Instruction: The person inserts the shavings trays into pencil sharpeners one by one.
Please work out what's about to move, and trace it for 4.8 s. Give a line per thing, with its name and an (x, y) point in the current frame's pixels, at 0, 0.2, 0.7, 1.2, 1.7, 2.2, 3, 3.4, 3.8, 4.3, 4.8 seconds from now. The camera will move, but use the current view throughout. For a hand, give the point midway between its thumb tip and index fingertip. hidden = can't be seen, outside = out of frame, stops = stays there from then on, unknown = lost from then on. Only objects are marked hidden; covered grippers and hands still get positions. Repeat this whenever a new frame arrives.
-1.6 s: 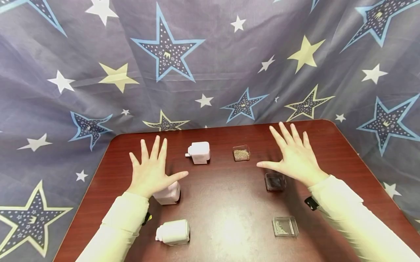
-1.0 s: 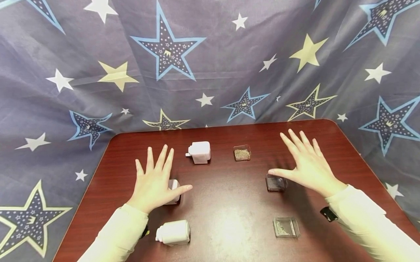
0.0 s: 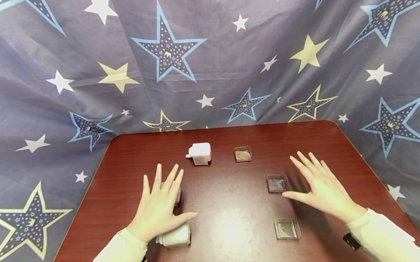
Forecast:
left hand: (184, 191) (184, 196) (187, 204) (192, 213) (193, 218) (194, 221) (190, 229) (185, 233) (183, 235) stops
right hand: (281, 174) (280, 179) (279, 193) (278, 202) (275, 215) (275, 222) (275, 227) (276, 227) (281, 229) (284, 226) (277, 226)

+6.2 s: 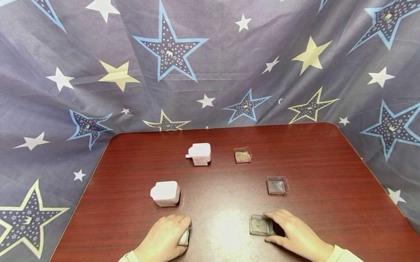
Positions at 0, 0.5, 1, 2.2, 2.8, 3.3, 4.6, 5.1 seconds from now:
clear greenish shavings tray: (261, 225) (253, 225) (247, 225) (231, 225) (223, 225) (217, 224) (204, 228) (201, 229)
right hand: (258, 224) (251, 223) (245, 223) (229, 223) (221, 222) (216, 222) (204, 224) (199, 225)

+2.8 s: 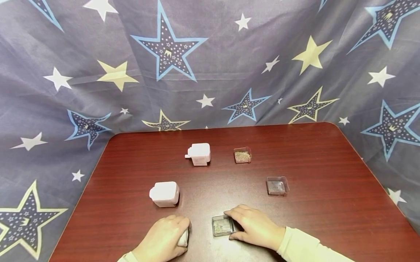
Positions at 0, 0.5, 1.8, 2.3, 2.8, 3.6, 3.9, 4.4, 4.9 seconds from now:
clear greenish shavings tray: (222, 226) (217, 225) (204, 229) (200, 230) (200, 230) (197, 234) stops
right hand: (221, 223) (215, 222) (203, 225) (198, 226) (198, 228) (196, 232) (195, 233) (193, 233) (192, 235)

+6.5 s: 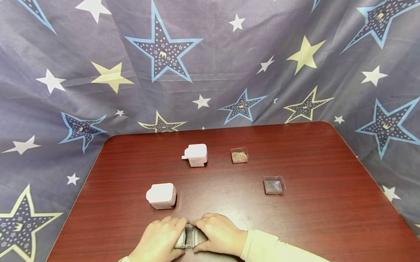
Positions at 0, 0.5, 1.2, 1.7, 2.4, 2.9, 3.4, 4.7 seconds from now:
left hand: (180, 236) (175, 235) (173, 241) (173, 240) (177, 234) (181, 230) (179, 216) (169, 198)
right hand: (188, 235) (190, 235) (187, 237) (181, 239) (185, 232) (199, 220) (225, 198) (272, 181)

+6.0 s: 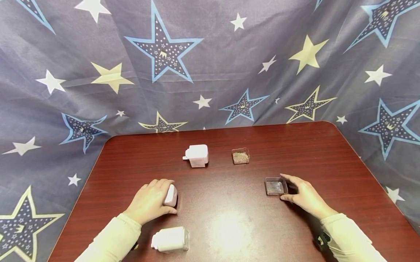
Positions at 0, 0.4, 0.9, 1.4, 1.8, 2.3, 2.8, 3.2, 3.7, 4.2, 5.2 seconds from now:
clear purplish shavings tray: (276, 186) (276, 186) (276, 186) (271, 187) (266, 189) (257, 190) (250, 191) (245, 192) (236, 192) (228, 193) (213, 195)

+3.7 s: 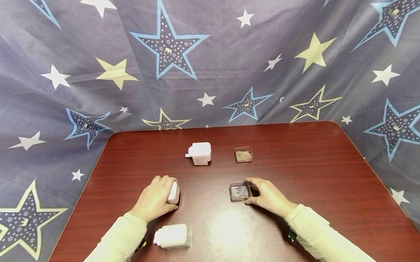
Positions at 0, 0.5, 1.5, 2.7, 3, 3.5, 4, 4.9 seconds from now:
clear purplish shavings tray: (240, 191) (231, 192) (216, 193) (200, 196) (197, 196) (192, 196) (188, 195) (184, 195)
right hand: (239, 189) (231, 190) (216, 191) (199, 194) (197, 194) (192, 193) (188, 193) (182, 193)

